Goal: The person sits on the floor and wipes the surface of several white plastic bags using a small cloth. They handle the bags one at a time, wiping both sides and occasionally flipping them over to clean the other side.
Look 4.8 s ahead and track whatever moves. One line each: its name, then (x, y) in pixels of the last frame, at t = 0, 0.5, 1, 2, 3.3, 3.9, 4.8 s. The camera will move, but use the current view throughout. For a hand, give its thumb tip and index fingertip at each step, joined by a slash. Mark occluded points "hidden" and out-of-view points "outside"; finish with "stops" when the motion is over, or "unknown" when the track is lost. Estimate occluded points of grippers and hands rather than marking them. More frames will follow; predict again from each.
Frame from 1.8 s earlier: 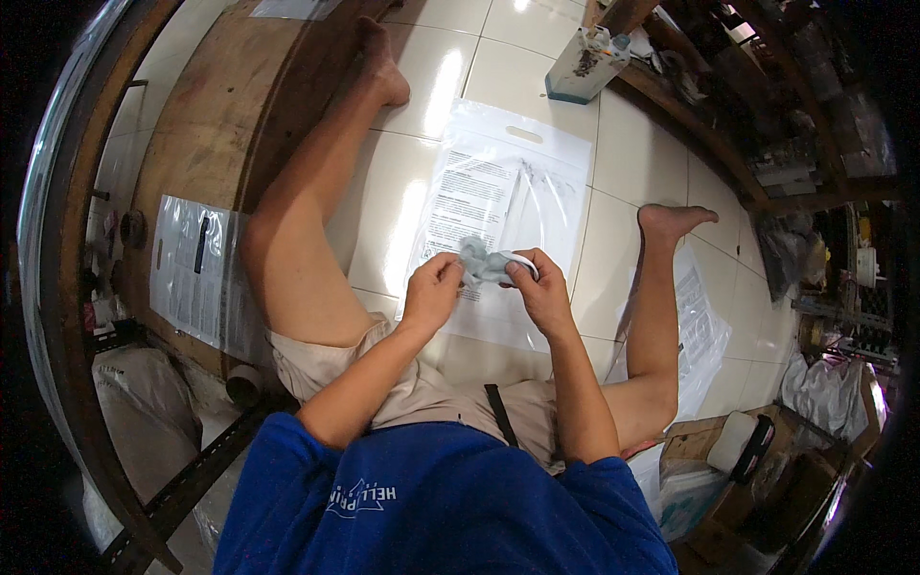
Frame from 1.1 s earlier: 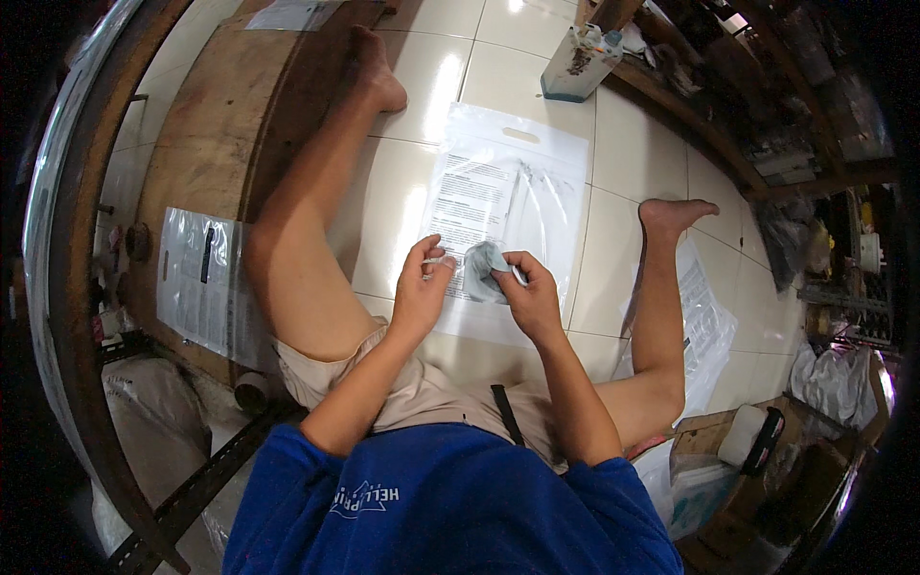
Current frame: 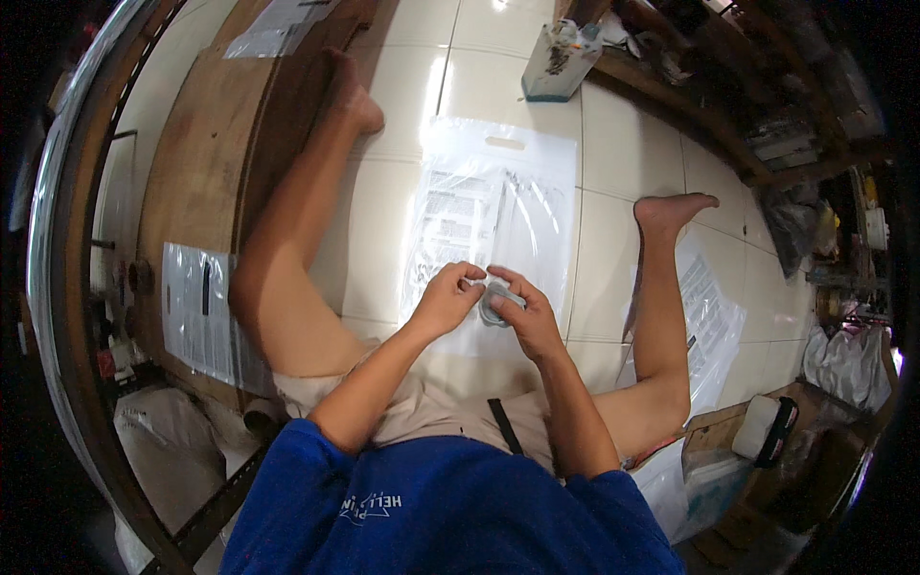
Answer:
small grey-blue cloth: (494, 303) (581, 269) (571, 243) (516, 266) (577, 193) (576, 249) (489, 212)
stained rectangular plastic solvent bottle: (558, 62) (561, 63) (533, 174) (511, 198) (541, 143) (555, 63) (555, 63)
left hand: (479, 284)/(478, 271) (555, 79)/(535, 48) (482, 185)/(509, 134) (485, 221)/(533, 191) (506, 147)/(527, 105) (514, 137)/(506, 112) (482, 400)/(504, 369)
right hand: (493, 298)/(494, 294) (580, 269)/(585, 265) (575, 245)/(578, 234) (527, 255)/(523, 238) (586, 192)/(587, 177) (574, 250)/(578, 232) (492, 224)/(488, 220)

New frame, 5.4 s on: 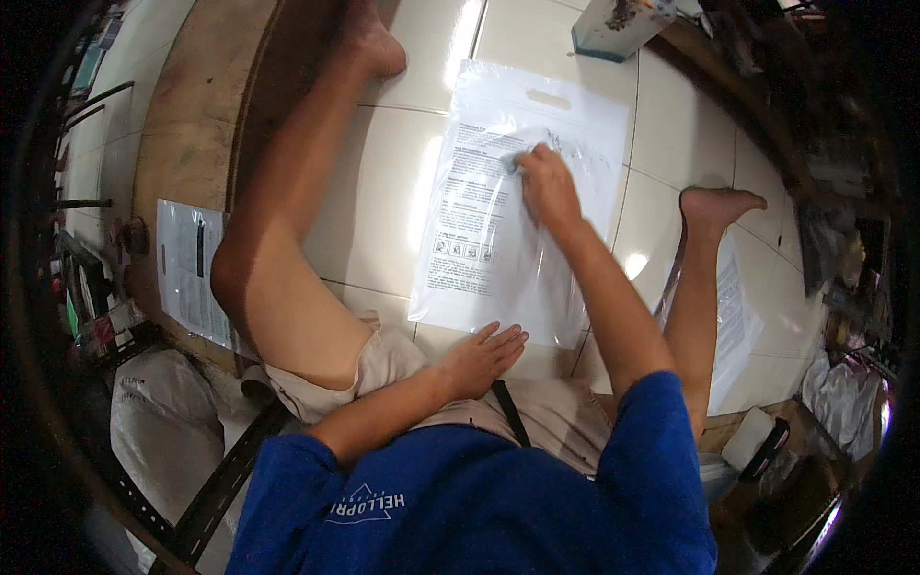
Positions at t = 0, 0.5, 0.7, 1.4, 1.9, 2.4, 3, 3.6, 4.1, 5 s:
small grey-blue cloth: (515, 161) (493, 206) (503, 145) (491, 198) (498, 138) (488, 204) (478, 201) (474, 238) (463, 294) (469, 207)
left hand: (497, 376)/(521, 346) (499, 376)/(521, 348) (499, 372)/(521, 347) (493, 371)/(510, 342) (493, 379)/(516, 350) (490, 385)/(510, 359) (494, 381)/(512, 357) (477, 383)/(479, 346) stops
right hand: (526, 180)/(521, 172) (499, 227)/(492, 214) (518, 163)/(509, 153) (506, 210)/(496, 200) (509, 153)/(502, 143) (489, 214)/(492, 215) (484, 218)/(477, 207) (483, 250)/(476, 242) (472, 298)/(469, 287) (473, 221)/(472, 212)

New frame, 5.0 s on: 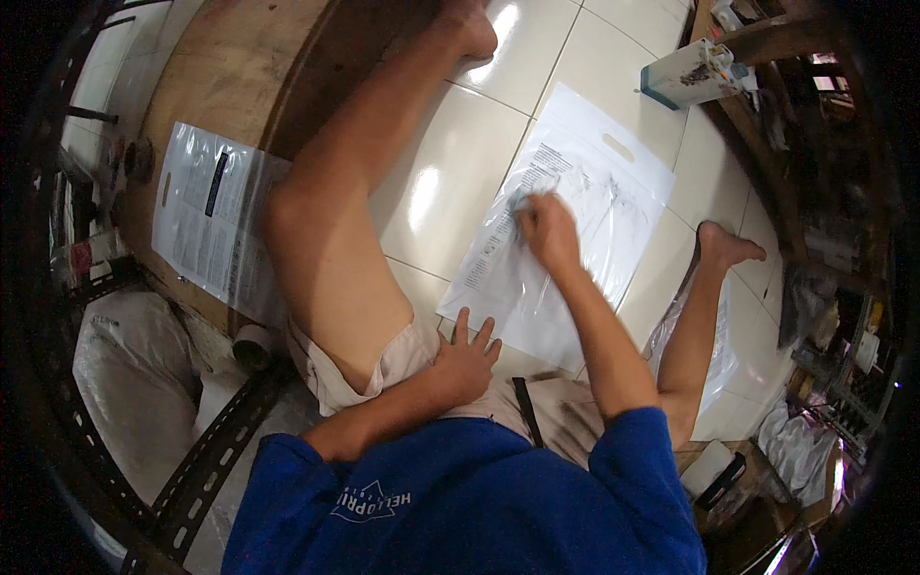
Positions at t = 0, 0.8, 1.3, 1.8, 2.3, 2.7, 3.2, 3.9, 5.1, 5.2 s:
small grey-blue cloth: (520, 206) (467, 276) (470, 282) (480, 269) (539, 166) (516, 194) (517, 194) (588, 190) (593, 183) (530, 142)
left hand: (489, 375)/(496, 342) (483, 378)/(487, 355) (488, 375)/(491, 348) (488, 376)/(493, 343) (485, 362)/(487, 337) (486, 209)/(530, 151) (484, 213)/(532, 143) (499, 200)/(545, 128) unknown
right hand: (522, 220)/(522, 211) (473, 282)/(477, 271) (477, 297)/(474, 279) (501, 266)/(489, 248) (542, 186)/(538, 166) (523, 206)/(516, 190) (527, 214)/(520, 189) (585, 197)/(589, 184) (589, 193)/(594, 181) (544, 166)/(544, 155)

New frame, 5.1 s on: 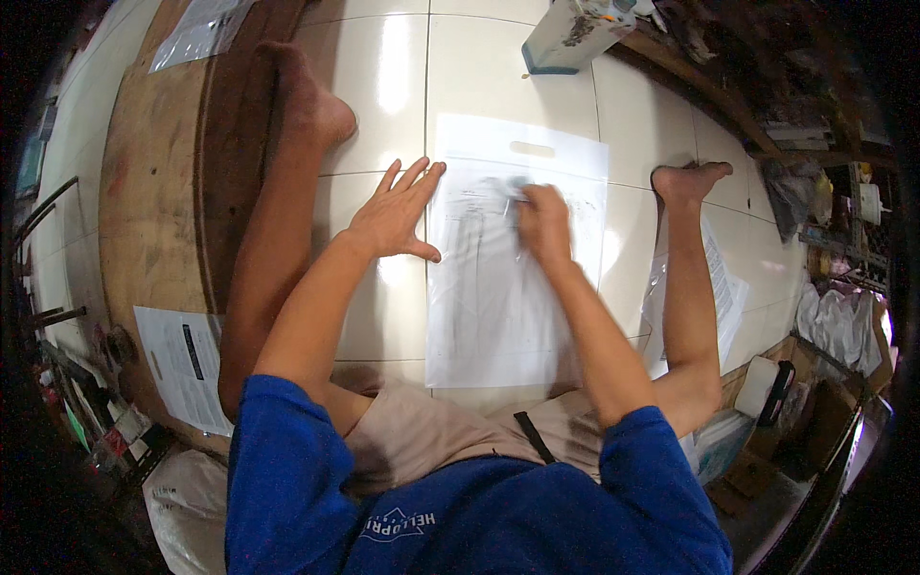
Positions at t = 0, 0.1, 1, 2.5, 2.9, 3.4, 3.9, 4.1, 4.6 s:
small grey-blue cloth: (515, 194) (434, 188) (521, 199) (487, 200) (504, 205) (534, 204) (510, 213) (491, 228) (541, 273)
right hand: (516, 207)/(516, 192) (458, 205)/(454, 193) (520, 214)/(517, 205) (514, 208)/(514, 207) (513, 222)/(510, 214) (540, 219)/(536, 216) (519, 232)/(517, 223) (498, 242)/(498, 238) (558, 269)/(551, 264)

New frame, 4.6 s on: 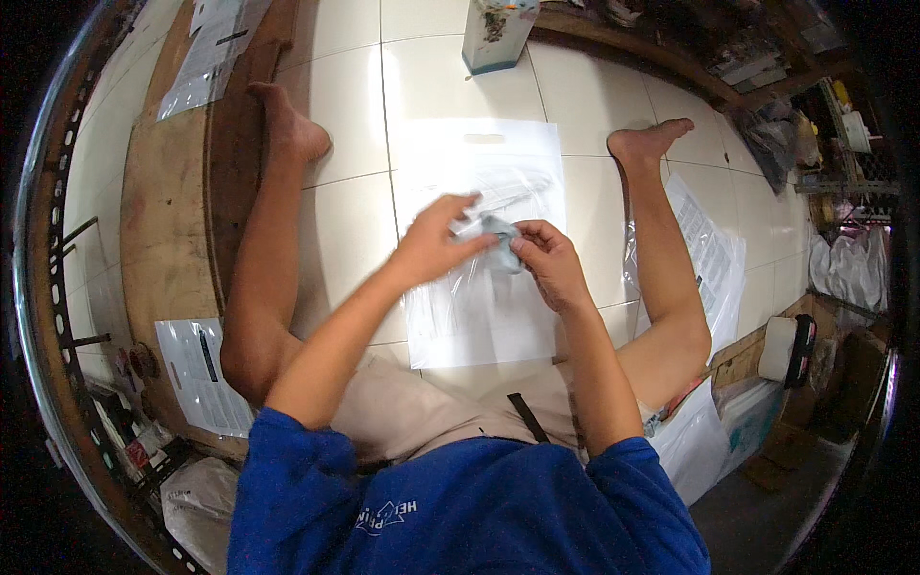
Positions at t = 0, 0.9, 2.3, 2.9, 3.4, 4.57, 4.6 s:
small grey-blue cloth: (502, 241) (482, 281) (516, 184) (420, 227) (402, 221) (441, 171) (447, 172)
left hand: (481, 234)/(466, 196) (448, 268)/(443, 248) (414, 271)/(405, 202) (419, 270)/(407, 197) (421, 271)/(397, 192) stops
right hand: (517, 235)/(512, 233) (482, 281)/(481, 269) (516, 190)/(511, 181) (446, 225)/(446, 220) (419, 221)/(414, 212) (455, 177)/(445, 169) (454, 182)/(445, 173)

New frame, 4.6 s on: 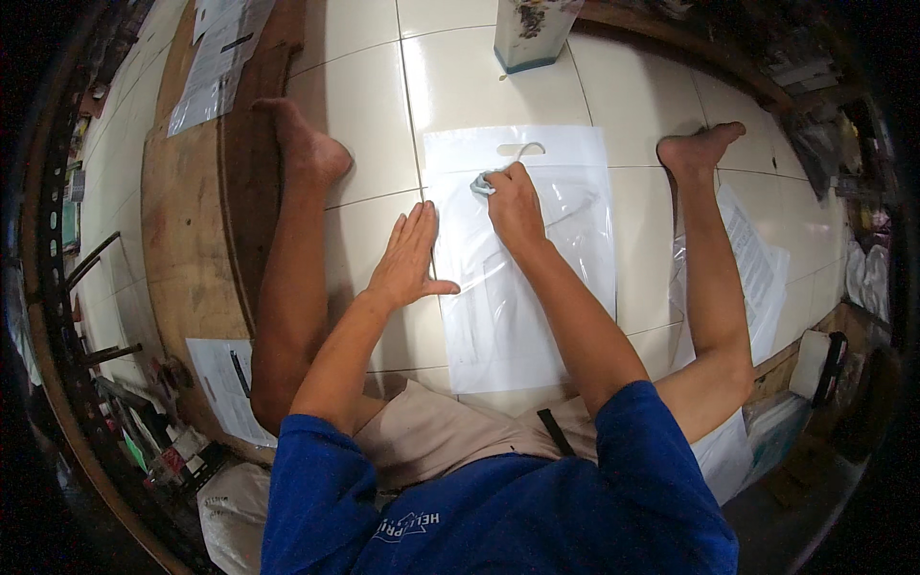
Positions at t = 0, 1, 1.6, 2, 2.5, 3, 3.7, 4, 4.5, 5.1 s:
small grey-blue cloth: (483, 184) (569, 203) (488, 256) (548, 232) (534, 244) (482, 357) (453, 341) (474, 362) (488, 344) (550, 314)
left hand: (454, 291)/(427, 207) (454, 291)/(433, 211) (451, 299)/(438, 226) (449, 322)/(445, 249) (447, 328)/(446, 248) stops
right hand: (491, 194)/(481, 185) (568, 218)/(563, 212) (505, 265)/(500, 257) (546, 245)/(542, 235) (544, 257)/(537, 243) (492, 357)/(484, 352) (467, 350)/(464, 345) (483, 361)/(482, 357) (496, 356)/(492, 348) (557, 324)/(555, 314)

